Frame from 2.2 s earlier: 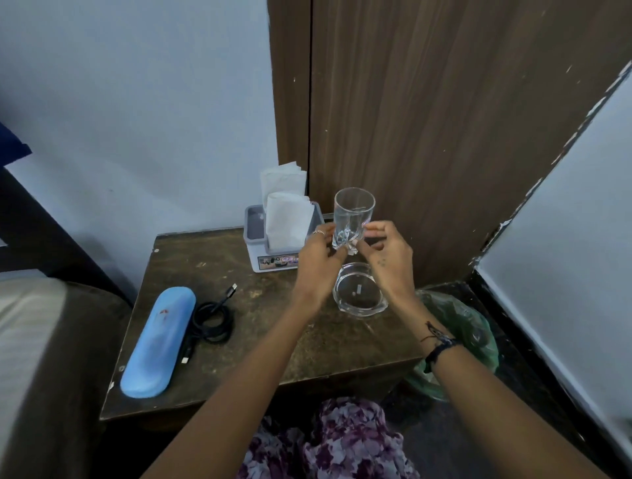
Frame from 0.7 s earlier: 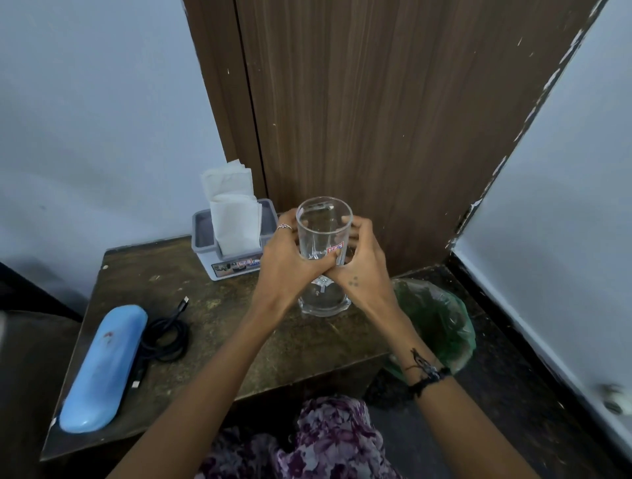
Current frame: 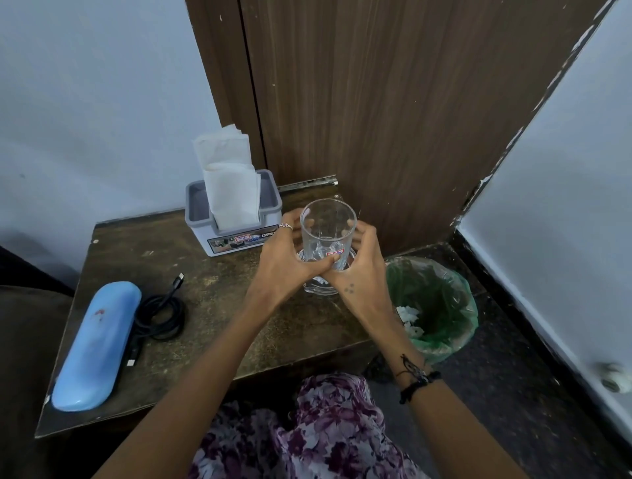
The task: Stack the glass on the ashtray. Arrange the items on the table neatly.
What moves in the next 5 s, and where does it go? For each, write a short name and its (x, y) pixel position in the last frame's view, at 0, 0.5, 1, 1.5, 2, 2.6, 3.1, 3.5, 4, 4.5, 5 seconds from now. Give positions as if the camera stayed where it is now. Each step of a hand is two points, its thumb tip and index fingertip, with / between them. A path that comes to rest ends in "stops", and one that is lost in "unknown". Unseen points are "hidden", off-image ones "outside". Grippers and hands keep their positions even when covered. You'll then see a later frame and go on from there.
clear drinking glass: (328, 234) (327, 234) (326, 238) (323, 206) (315, 189) (307, 184) stops
clear glass ashtray: (324, 276) (324, 276) (327, 272) (324, 236) (316, 217) (309, 211) (308, 216) stops
coiled black cable: (158, 317) (158, 317) (158, 317) (158, 317) (158, 317) (158, 317) (158, 317) (158, 317) (160, 314) (170, 273) (160, 240)
left hand: (340, 259)/(310, 209) (332, 261)/(306, 217) (320, 292)/(304, 246) (314, 255)/(297, 224) (302, 233)/(286, 209) (299, 231)/(281, 208) (307, 255)/(292, 225) (262, 292)/(262, 255) (135, 355)/(134, 331) (160, 303)/(163, 285) (153, 261)/(141, 244)
right hand: (309, 261)/(347, 222) (310, 264)/(347, 219) (315, 291)/(341, 238) (317, 258)/(336, 215) (311, 240)/(328, 199) (302, 233)/(323, 193) (309, 249)/(334, 206) (270, 286)/(267, 270) (154, 336)/(161, 307) (180, 292)/(176, 279) (173, 251)/(172, 244)

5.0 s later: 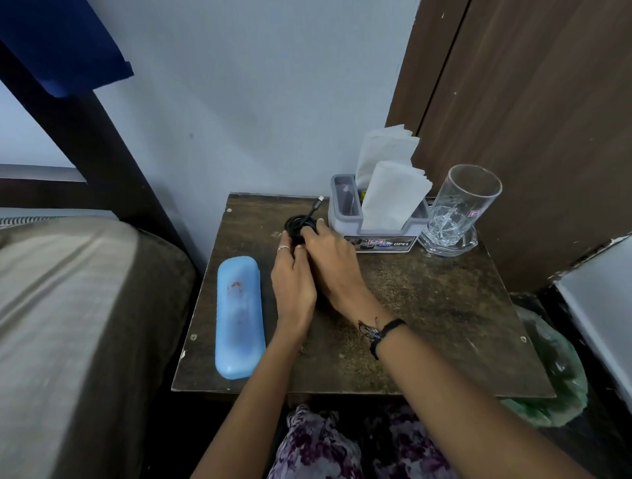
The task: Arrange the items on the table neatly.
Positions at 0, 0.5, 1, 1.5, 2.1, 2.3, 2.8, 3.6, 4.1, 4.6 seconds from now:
blue oblong case: (239, 316) (239, 316) (241, 314) (245, 252) (247, 228) stops
grey tissue box with tissues: (379, 214) (379, 214) (379, 214) (379, 214) (379, 214) (379, 214) (379, 214) (363, 214) (370, 213) (370, 213)
left hand: (297, 247)/(283, 226) (298, 283)/(307, 242) (264, 384)/(225, 292) (261, 294)/(221, 228) (261, 269)/(235, 215) (262, 258)/(243, 218) (274, 261)/(253, 219) (340, 224)/(335, 215) (364, 242)/(353, 211) (451, 274)/(441, 232)
right hand: (309, 240)/(307, 233) (312, 275)/(310, 265) (258, 363)/(273, 289) (256, 296)/(267, 242) (287, 243)/(294, 221) (302, 245)/(306, 232) (318, 249)/(325, 234) (384, 233)/(397, 209) (456, 246)/(456, 230) (476, 235)/(475, 237)

